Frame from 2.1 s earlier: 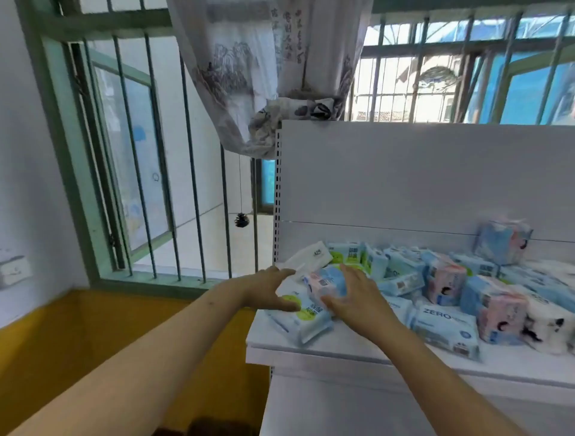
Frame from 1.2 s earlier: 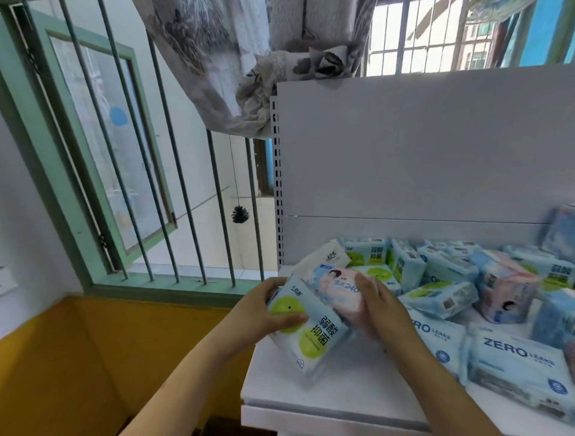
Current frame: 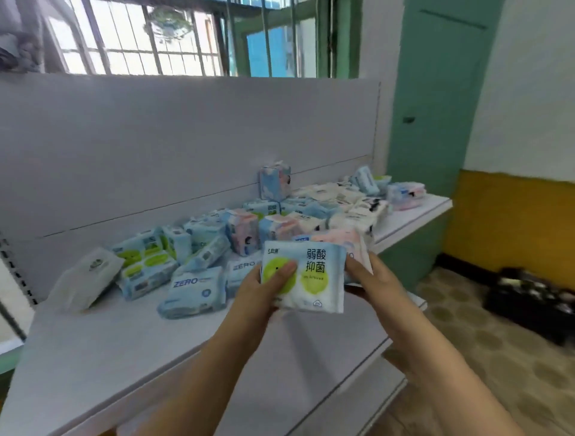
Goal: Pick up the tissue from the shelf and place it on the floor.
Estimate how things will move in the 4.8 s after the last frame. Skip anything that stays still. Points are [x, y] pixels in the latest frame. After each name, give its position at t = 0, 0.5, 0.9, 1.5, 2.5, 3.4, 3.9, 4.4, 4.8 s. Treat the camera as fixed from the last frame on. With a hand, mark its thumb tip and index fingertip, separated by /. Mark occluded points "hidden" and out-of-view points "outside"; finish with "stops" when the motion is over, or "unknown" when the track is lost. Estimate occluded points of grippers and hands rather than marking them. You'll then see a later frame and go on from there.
blue tissue pack with green circles: [304, 276] [521, 293] [557, 318] [534, 310] [462, 389] [509, 396] outside outside outside
pink and blue tissue pack: [343, 250] [559, 285] outside [570, 323] [479, 403] [457, 413] stops
left hand: [294, 266]/[295, 260] [516, 283]/[517, 282] [558, 304]/[549, 307] [535, 299]/[533, 308] [461, 382]/[459, 385] [509, 391]/[507, 394] outside outside outside
right hand: [341, 252]/[340, 244] [567, 290]/[565, 289] outside [573, 317]/[571, 331] [480, 400]/[482, 406] [521, 400]/[520, 404] outside outside outside

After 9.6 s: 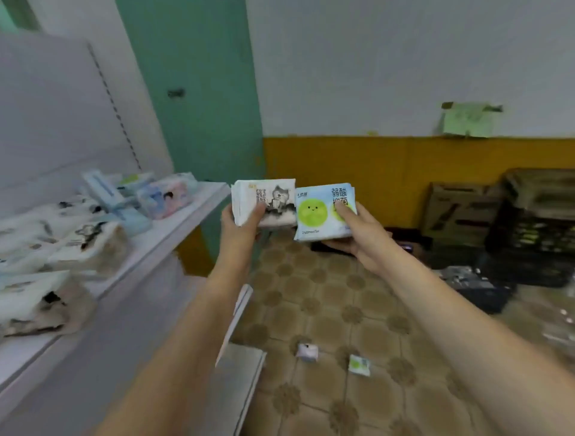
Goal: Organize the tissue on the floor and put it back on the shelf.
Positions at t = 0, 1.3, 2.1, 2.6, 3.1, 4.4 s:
white tissue pack with cat drawing: [264, 203] [366, 366] [406, 373] [422, 385] stops
blue tissue pack with green circles: [324, 212] [396, 362] [384, 372] stops
left hand: [263, 205]/[247, 200] [365, 361]/[356, 363] [403, 371]/[398, 372] [384, 385]/[390, 374] [390, 378]/[378, 368] outside
right hand: [335, 202]/[332, 200] [401, 369]/[407, 371] [412, 376]/[412, 376] [427, 388]/[430, 393] [409, 345]/[417, 349] outside

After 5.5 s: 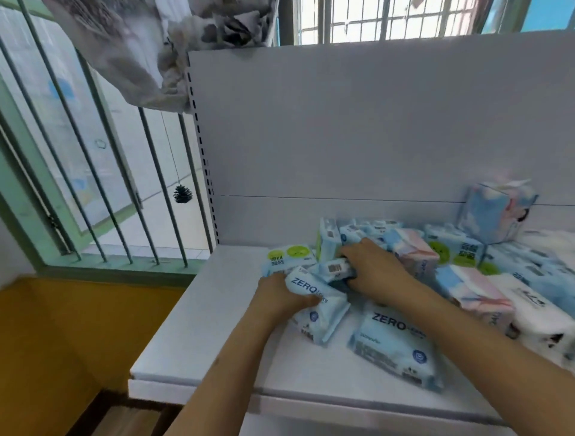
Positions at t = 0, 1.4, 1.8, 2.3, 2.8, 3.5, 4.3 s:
blue ZERO tissue pack: [316, 303] outside hidden hidden outside outside outside
blue tissue pack with green circles: [331, 270] hidden hidden hidden hidden outside hidden
left hand: [322, 298]/[299, 285] outside unknown

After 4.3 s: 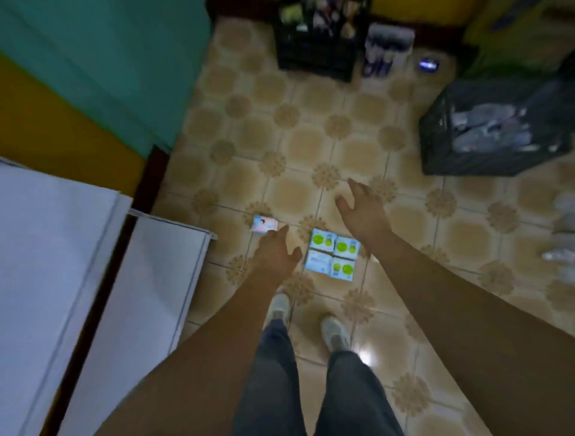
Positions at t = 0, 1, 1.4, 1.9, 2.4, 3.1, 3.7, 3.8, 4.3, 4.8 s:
blue tissue pack with green circles: hidden hidden hidden hidden hidden hidden hidden hidden outside [298, 298]
blue tissue pack with green circles: hidden hidden hidden hidden hidden hidden hidden hidden outside [390, 324]

